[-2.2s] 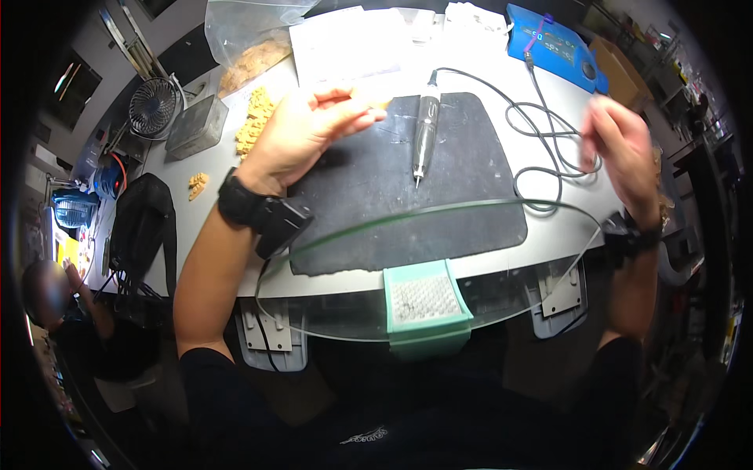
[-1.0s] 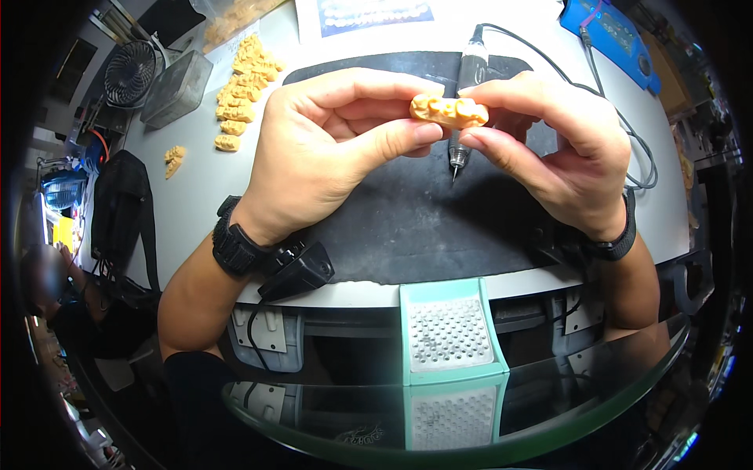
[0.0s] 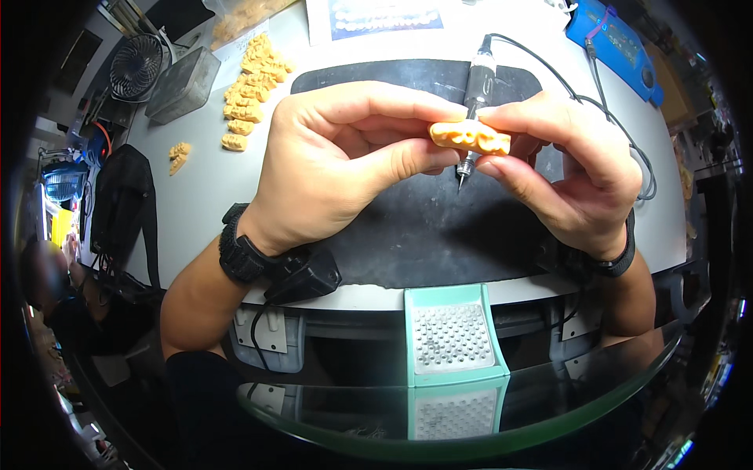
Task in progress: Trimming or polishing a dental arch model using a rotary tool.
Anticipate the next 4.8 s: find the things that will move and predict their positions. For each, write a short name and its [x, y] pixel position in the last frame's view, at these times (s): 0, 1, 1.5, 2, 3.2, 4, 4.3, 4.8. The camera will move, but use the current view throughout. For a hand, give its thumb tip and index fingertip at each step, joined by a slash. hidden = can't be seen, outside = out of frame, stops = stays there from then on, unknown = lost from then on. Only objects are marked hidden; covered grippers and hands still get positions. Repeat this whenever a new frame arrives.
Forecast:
yellow dental arch model: [469, 137] [459, 147] [457, 155] [463, 156] [473, 149] stops
left hand: [434, 154]/[447, 107] [426, 131]/[461, 102] [432, 137]/[468, 103] [425, 145]/[458, 106] [434, 168]/[437, 123] [440, 173]/[439, 128] [439, 171]/[443, 124] [439, 163]/[449, 116]
right hand: [495, 163]/[496, 116] [484, 191]/[488, 151] [479, 200]/[486, 156] [488, 197]/[493, 157] [511, 171]/[509, 134] unknown

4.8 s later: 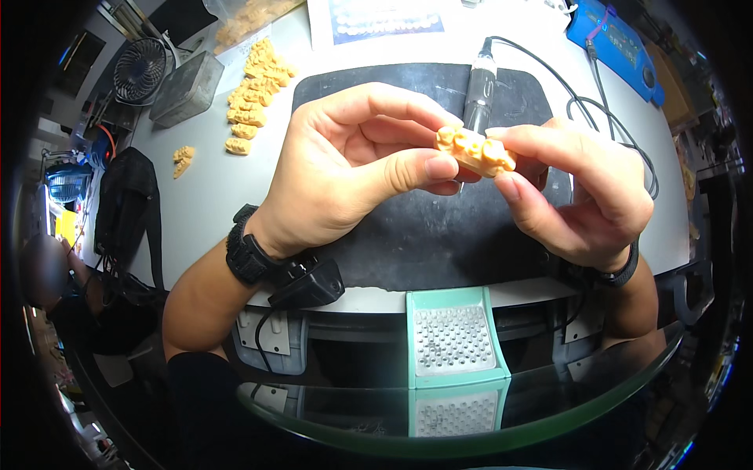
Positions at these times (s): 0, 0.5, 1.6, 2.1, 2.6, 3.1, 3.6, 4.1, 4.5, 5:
yellow dental arch model: [475, 152] [474, 140] [485, 137] [261, 49] stops
yellow dental arch model: [185, 153] [185, 153] [185, 153] [185, 153] [185, 153] [185, 153] [128, 210] [90, 234] [424, 42] [480, 100]
left hand: [437, 166]/[447, 119] [429, 149]/[455, 103] [436, 126]/[446, 122] [237, 46]/[237, 43] [216, 47]/[217, 48] [171, 135]/[165, 138] [203, 152]/[186, 135] [183, 150]/[172, 139] [415, 86]/[403, 39] [467, 134]/[480, 67]
right hand: [511, 174]/[507, 134] [509, 163]/[504, 124] [507, 149]/[492, 113] [511, 154]/[508, 108] [515, 164]/[511, 134] [505, 167]/[504, 142] [500, 180]/[500, 156] [490, 196]/[490, 164] [483, 170]/[489, 99] [508, 124]/[518, 95]

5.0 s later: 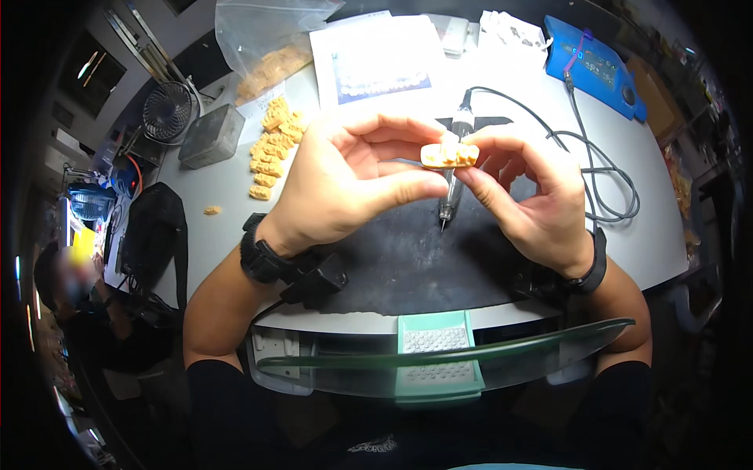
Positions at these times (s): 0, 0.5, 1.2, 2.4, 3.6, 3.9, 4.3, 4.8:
yellow dental arch model: [449, 155] [431, 171] [440, 182] [439, 184] [441, 184] [442, 184] [440, 183] [438, 177]
left hand: [431, 186]/[441, 131] [418, 190]/[431, 154] [416, 195]/[425, 164] [411, 192]/[421, 155] [415, 201]/[422, 165] [417, 200]/[425, 165] [416, 201]/[425, 168] [414, 193]/[416, 156]
right hand: [469, 173]/[473, 149] [465, 186]/[458, 148] [474, 186]/[466, 164] [482, 187]/[472, 165] [489, 178]/[472, 157] [485, 184]/[470, 158] [477, 185]/[468, 154] [475, 188]/[468, 151]

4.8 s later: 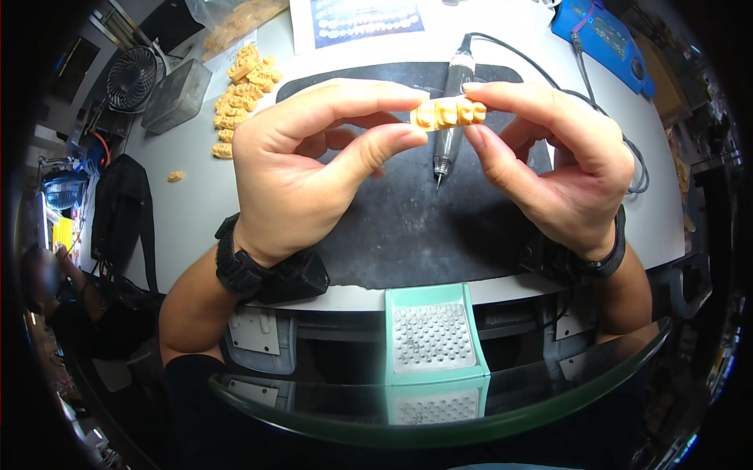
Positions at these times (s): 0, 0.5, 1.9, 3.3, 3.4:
yellow dental arch model: [448, 114] [443, 108] [436, 119] [447, 128] [449, 130]
left hand: [407, 139]/[411, 93] [404, 129]/[406, 93] [414, 127]/[418, 114] unknown
right hand: [485, 137]/[481, 89] [485, 138]/[482, 80] [468, 138]/[462, 94] [461, 151]/[465, 102] [461, 151]/[466, 103]

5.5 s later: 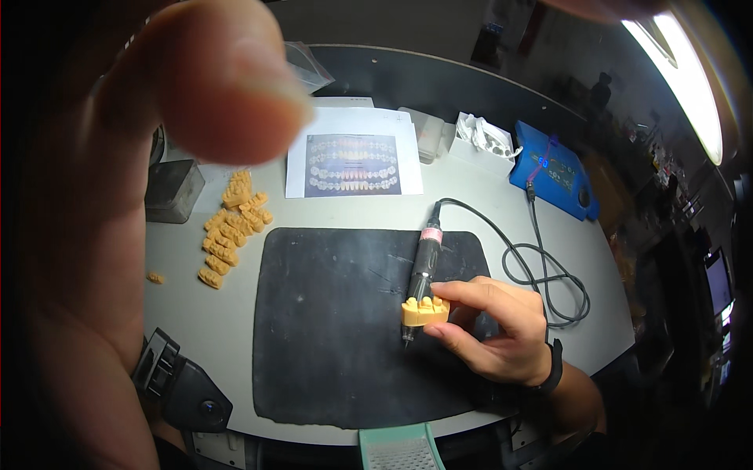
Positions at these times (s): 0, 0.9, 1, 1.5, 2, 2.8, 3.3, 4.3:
yellow dental arch model: [425, 311] [434, 311] [425, 314] [436, 309] [440, 325] [428, 304] [422, 299] [414, 297]
right hand: [444, 331]/[451, 290] [445, 328]/[455, 294] [442, 329]/[451, 295] [443, 330]/[455, 294] [439, 338]/[449, 304] [443, 323]/[450, 294] [441, 322]/[445, 291] [453, 314]/[451, 280]

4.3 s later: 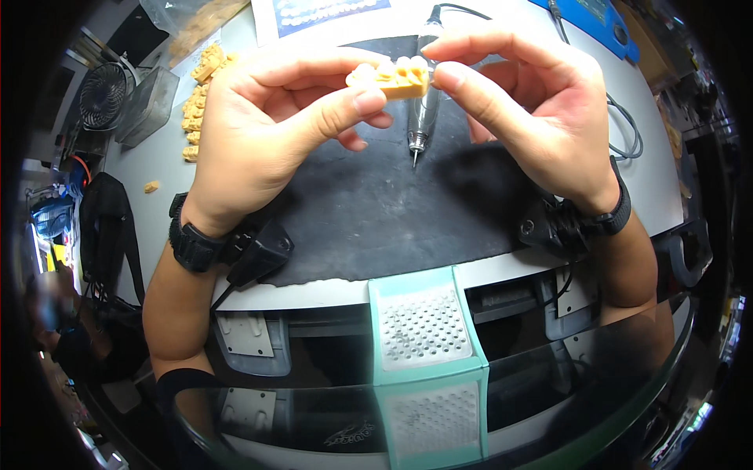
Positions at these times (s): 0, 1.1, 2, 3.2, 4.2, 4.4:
yellow dental arch model: [388, 79] [414, 70] [410, 87] [405, 81] [404, 90] [406, 77]
left hand: [367, 97]/[380, 59] [364, 96]/[382, 53] [365, 124]/[377, 61] [358, 107]/[375, 59] [389, 146]/[391, 41] [370, 116]/[406, 63]
right hand: [451, 97]/[437, 54] [456, 97]/[441, 48] [457, 115]/[442, 64] [454, 117]/[440, 63] [451, 128]/[438, 88] [448, 133]/[435, 82]

